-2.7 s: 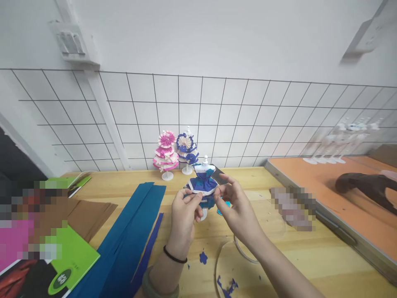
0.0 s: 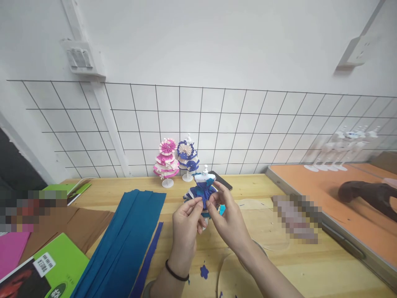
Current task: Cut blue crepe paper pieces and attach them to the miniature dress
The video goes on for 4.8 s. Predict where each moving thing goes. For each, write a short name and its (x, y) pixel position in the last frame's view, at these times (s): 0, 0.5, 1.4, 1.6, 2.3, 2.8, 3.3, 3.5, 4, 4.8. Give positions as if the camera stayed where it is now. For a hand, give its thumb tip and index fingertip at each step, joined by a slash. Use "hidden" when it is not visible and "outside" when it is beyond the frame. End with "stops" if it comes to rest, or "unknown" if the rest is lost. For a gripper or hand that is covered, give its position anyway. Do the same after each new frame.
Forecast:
left hand: (204, 201)/(203, 199) (205, 202)/(204, 199) (205, 203)/(202, 200) (205, 204)/(202, 200) (204, 205)/(199, 200) (201, 202)/(194, 194) (198, 203)/(191, 194) (198, 204)/(191, 194) (198, 204)/(189, 193) (194, 206)/(189, 192)
right hand: (211, 202)/(213, 183) (212, 202)/(213, 183) (211, 200)/(215, 182) (210, 199)/(214, 182) (208, 198)/(213, 183) (218, 201)/(221, 188) (220, 208)/(222, 198) (213, 207)/(211, 214) (209, 202)/(212, 213) (210, 205)/(211, 212)

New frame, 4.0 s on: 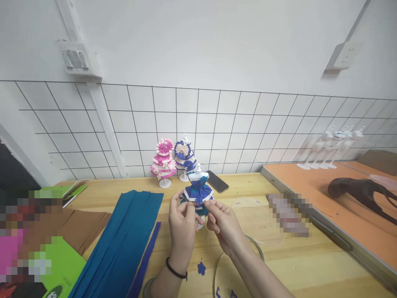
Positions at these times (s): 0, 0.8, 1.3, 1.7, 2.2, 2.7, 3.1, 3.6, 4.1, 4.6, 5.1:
left hand: (195, 202)/(186, 192) (191, 204)/(186, 191) (199, 196)/(184, 184) (198, 197)/(183, 184) (192, 195)/(183, 184) (176, 191)/(168, 181) (173, 190)/(174, 182) (225, 223)/(214, 247) (218, 263)/(219, 266) (216, 256)/(222, 265) unknown
right hand: (206, 199)/(209, 211) (207, 202)/(208, 209) (205, 203)/(209, 211) (205, 201)/(210, 213) (203, 203)/(208, 211) (229, 217)/(237, 231) (244, 261)/(250, 281) (268, 291)/outside (262, 269)/(261, 275) (251, 263)/(255, 269) (252, 260)/(253, 267)

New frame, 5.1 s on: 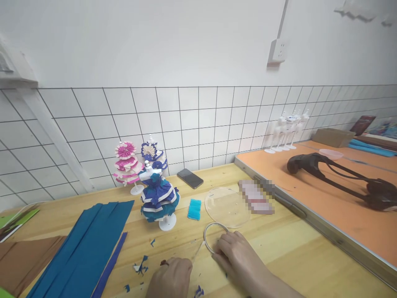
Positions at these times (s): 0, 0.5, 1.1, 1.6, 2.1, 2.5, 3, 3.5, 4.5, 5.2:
roll of double-sided tape: (217, 238) (216, 242) (219, 243) (215, 247) (215, 247) (215, 247) (217, 248) (213, 249) stops
right hand: (218, 252)/(220, 258) (206, 276)/outside (210, 261)/(211, 274) (203, 283)/outside (213, 278)/(201, 276) (216, 274)/(208, 278) (214, 273)/(203, 272) (215, 281)/(200, 280) (212, 288)/(208, 290) (214, 289)/(209, 297)

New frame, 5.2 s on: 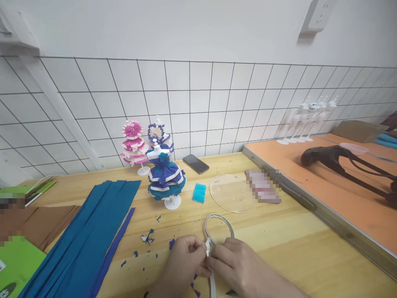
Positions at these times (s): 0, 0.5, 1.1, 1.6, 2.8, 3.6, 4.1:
small black thread snips: (233, 292) (233, 292) (233, 292) (233, 292) hidden (211, 251) (211, 252)
left hand: (209, 249)/(206, 255) (209, 245)/(205, 253) (205, 240)/(201, 248) (206, 239)/(204, 242) (211, 245)/(203, 239) (214, 254)/(208, 243) (217, 259)/(212, 248)
right hand: (217, 264)/(211, 270) (221, 267)/(212, 269) (219, 256)/(206, 254) (219, 249)/(207, 250) unknown

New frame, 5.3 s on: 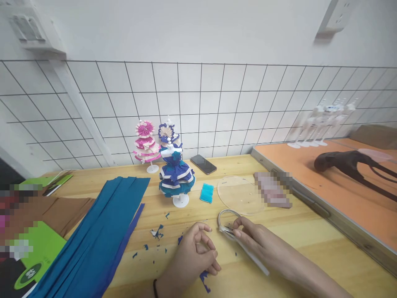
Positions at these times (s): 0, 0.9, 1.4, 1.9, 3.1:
roll of double-sided tape: (231, 224) (233, 229) (216, 218) (209, 216) (204, 216)
small black thread snips: (229, 231) (226, 278) (231, 273) (272, 259) (256, 245)
small piece of tape: (215, 251) hidden hidden hidden (200, 243)
left hand: (218, 251)/(210, 232) (205, 247)/(231, 225) (220, 231)/(230, 211) (218, 232)/(221, 206) (204, 257)/(207, 250)
right hand: (236, 230)/(236, 238) (235, 283)/(234, 275) (240, 279)/(244, 283) (276, 265)/(273, 255) (205, 244)/(203, 248)

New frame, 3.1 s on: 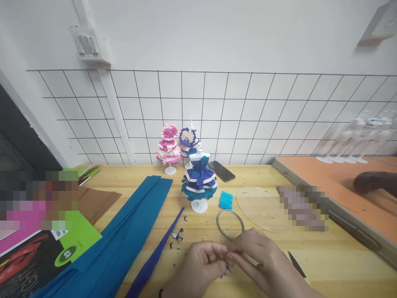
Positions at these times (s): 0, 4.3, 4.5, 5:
small piece of tape: (228, 252) (236, 258) (221, 249) (206, 208)
right hand: (233, 254)/(230, 258) (245, 256)/(244, 268) (243, 255)/(243, 267) (236, 228)/(237, 235)

